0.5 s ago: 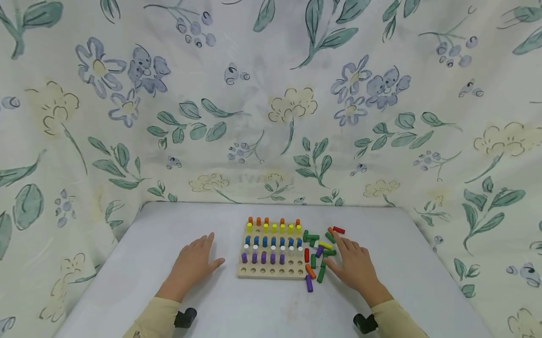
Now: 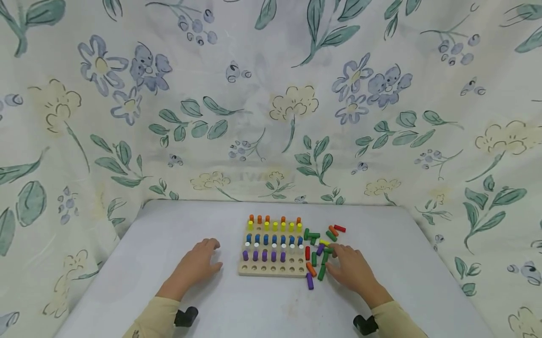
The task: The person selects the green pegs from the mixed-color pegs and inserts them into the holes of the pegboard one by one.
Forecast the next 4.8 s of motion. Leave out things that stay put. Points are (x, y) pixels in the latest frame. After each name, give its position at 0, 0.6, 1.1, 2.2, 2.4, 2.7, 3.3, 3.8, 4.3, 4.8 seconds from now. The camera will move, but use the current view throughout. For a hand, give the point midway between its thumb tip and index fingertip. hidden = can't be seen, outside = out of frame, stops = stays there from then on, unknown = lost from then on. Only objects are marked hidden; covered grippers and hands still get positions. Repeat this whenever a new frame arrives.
left hand: (208, 255) (218, 258) (226, 259) unknown
right hand: (312, 255) (305, 267) (303, 270) (304, 272) (304, 271) (304, 268) (309, 264) stops

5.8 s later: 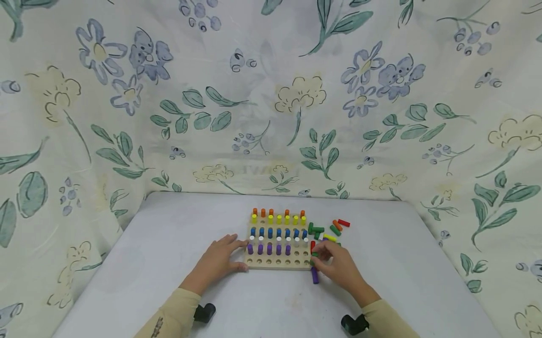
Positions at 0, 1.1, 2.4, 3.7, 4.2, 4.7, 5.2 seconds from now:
green wooden peg: (315, 254) (289, 254) (261, 255) (251, 255) stops
right hand: (298, 255) (272, 254) (245, 255) (236, 254) (236, 256) (238, 256) (246, 256)

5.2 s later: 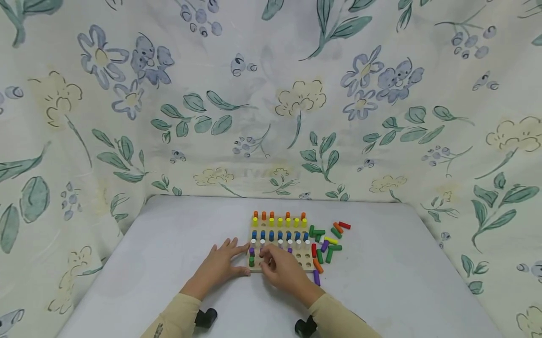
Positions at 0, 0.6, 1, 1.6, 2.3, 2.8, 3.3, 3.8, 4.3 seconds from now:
right hand: (247, 258) (259, 260) (266, 259) (276, 259) (285, 256) (290, 256) (295, 255) (301, 252) (303, 249)

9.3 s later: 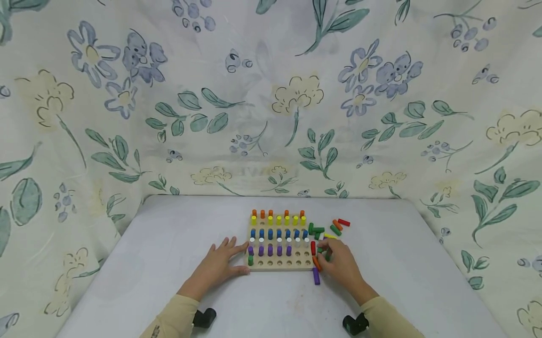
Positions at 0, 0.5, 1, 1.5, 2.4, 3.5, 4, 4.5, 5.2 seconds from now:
green wooden peg: (320, 250) (319, 251) (315, 251) (309, 252) (301, 254) (292, 254) (287, 255) (283, 255) (276, 255)
right hand: (303, 249) (301, 250) (297, 252) (292, 253) (284, 254) (275, 255) (270, 255) (266, 255) (259, 255)

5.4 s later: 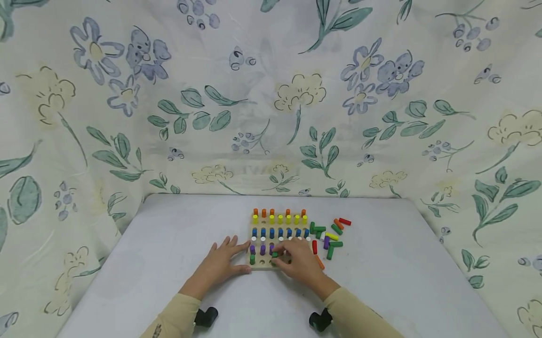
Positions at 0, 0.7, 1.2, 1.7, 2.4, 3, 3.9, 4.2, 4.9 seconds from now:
green wooden peg: (275, 254) (267, 256) (264, 256) stops
right hand: (259, 255) (251, 255) (248, 255) (247, 256) (247, 255) (253, 255) (261, 254) (263, 255) (272, 255)

